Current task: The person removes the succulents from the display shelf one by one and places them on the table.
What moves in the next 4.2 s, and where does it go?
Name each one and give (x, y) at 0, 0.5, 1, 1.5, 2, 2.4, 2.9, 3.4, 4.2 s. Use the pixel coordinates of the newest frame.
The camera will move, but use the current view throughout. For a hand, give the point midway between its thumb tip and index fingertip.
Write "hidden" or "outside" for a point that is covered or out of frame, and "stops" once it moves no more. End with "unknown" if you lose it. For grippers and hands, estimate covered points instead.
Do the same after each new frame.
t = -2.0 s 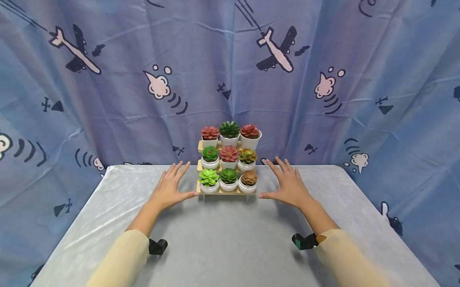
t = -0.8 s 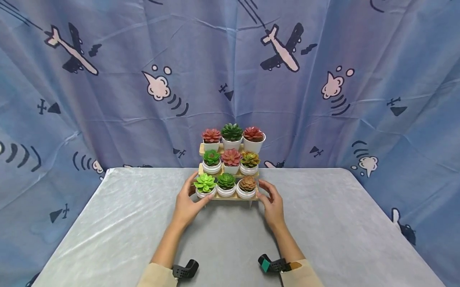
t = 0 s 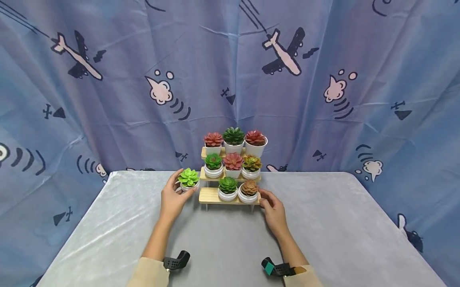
left hand: (197, 177) (197, 174) (196, 176) (189, 173) (209, 168) (222, 175) (233, 181) (235, 185) (238, 190)

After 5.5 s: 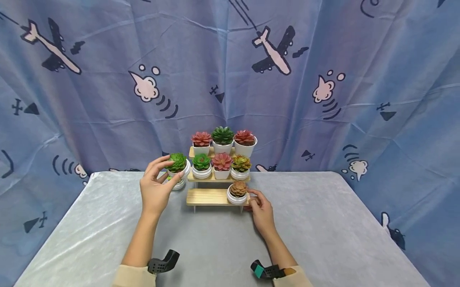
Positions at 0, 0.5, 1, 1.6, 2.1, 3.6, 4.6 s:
green succulent in round white pot: (178, 166) (160, 168) (155, 174) (156, 179) (153, 182) (159, 178) (157, 179)
left hand: (187, 167) (169, 168) (166, 173) (165, 177) (161, 180) (166, 177) (250, 186)

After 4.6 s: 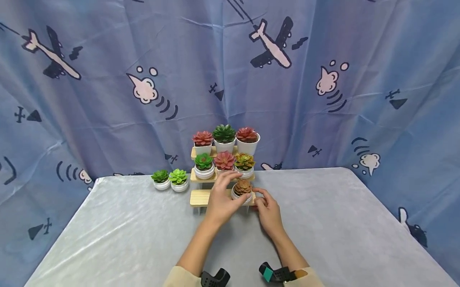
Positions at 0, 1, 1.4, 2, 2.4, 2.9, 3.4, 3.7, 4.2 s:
brown succulent in round white pot: (243, 191) (244, 193) (242, 193) (234, 192) (213, 191) (171, 176) (137, 171) (137, 172) (138, 175)
left hand: (253, 184) (254, 193) (253, 192) (246, 191) (226, 190) (185, 176) (151, 168) (149, 170) (150, 173)

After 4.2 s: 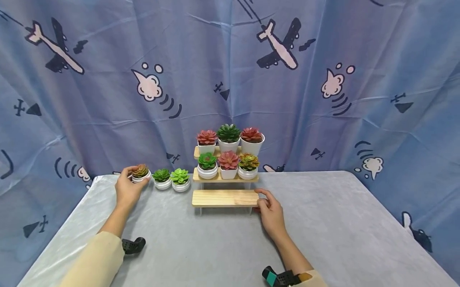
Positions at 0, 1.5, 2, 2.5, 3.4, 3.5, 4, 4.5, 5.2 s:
deep green succulent in round white pot: (208, 166) (208, 166) (208, 166) (208, 166) (208, 165) (208, 165) (208, 166) (206, 169) (180, 183)
left hand: (152, 172) (145, 171) (158, 152) (186, 145) (217, 159) (219, 161) (221, 163) (219, 168) (193, 181)

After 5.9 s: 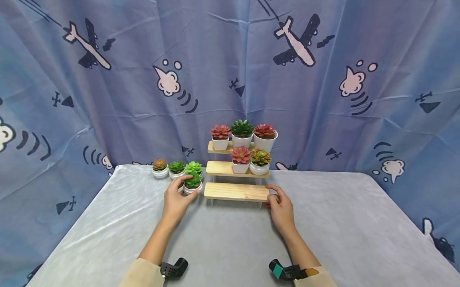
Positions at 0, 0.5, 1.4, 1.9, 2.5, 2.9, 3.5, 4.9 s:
pink succulent in square white pot: (241, 159) (241, 159) (241, 159) (241, 159) (241, 159) (240, 159) (241, 160) (190, 161)
left hand: (204, 183) (201, 187) (202, 184) (209, 167) (241, 160) (249, 156) (251, 158) (200, 162)

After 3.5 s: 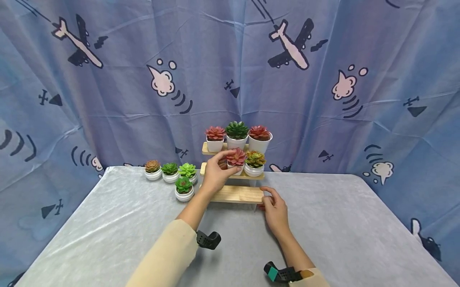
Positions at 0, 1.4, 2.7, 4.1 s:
pink succulent in square white pot: (236, 161) (184, 163) (161, 176) (165, 184)
left hand: (246, 159) (195, 163) (172, 176) (177, 182)

